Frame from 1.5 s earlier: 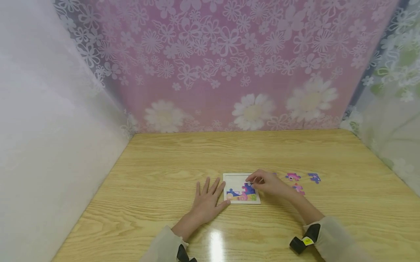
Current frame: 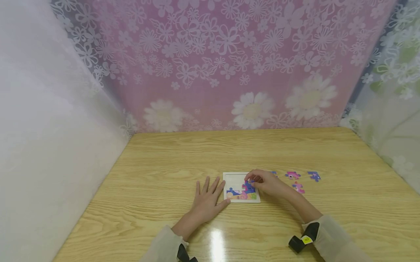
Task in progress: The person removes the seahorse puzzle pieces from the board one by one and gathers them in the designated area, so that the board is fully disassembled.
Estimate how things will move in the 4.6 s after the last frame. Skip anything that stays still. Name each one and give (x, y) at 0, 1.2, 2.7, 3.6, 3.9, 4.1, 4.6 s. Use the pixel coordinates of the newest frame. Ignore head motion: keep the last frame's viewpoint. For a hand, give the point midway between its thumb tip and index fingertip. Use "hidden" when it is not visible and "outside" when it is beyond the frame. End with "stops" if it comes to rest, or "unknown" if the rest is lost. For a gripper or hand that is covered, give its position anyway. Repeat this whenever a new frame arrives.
blue puzzle piece with pink edge: (249, 187) (272, 180) (317, 183) (320, 188) stops
right hand: (252, 182) (275, 174) (319, 177) (322, 181) stops

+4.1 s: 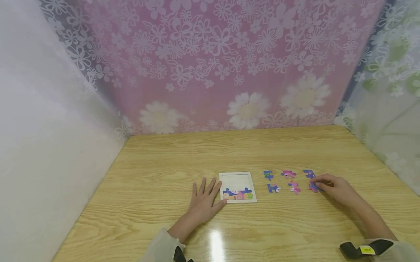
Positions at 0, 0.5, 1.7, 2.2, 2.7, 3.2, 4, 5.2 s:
right hand: (317, 181) (317, 182) (317, 183) (318, 183) (318, 182) (321, 178) (287, 174) (234, 185)

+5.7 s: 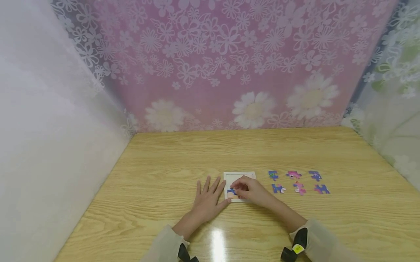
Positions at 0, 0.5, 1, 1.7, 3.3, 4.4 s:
blue and peach corner puzzle piece: (232, 194) (232, 193) (232, 193) (232, 192) (258, 188) (284, 203)
right hand: (238, 189) (237, 189) (237, 190) (237, 188) (262, 183) (288, 197)

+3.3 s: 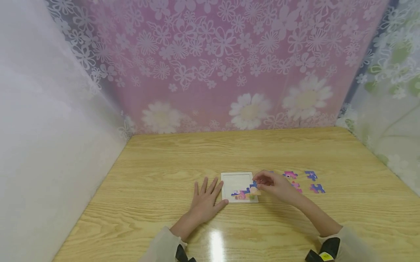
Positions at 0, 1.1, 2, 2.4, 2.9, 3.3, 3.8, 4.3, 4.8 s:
blue and peach corner puzzle piece: (255, 188) (280, 203) stops
right hand: (259, 183) (284, 196) (283, 197) (283, 197) (282, 198) (282, 199) (283, 198) (282, 198) (274, 189)

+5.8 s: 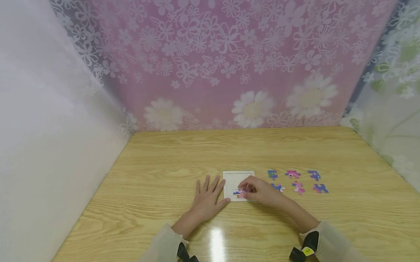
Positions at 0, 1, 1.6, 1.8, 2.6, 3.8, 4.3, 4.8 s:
pink striped puzzle piece with blue tab: (241, 194) (242, 193) (242, 193) (241, 192) (246, 189) (284, 189) (295, 193) (305, 199)
right hand: (245, 191) (246, 191) (245, 191) (244, 191) (248, 186) (285, 186) (297, 190) (307, 194)

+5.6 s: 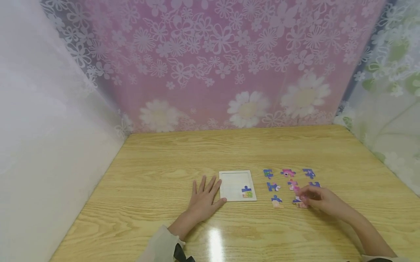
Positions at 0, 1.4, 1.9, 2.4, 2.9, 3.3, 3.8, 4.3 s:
right hand: (303, 197) (302, 200) (303, 199) (303, 199) (302, 195) (291, 189) (267, 184) (252, 187)

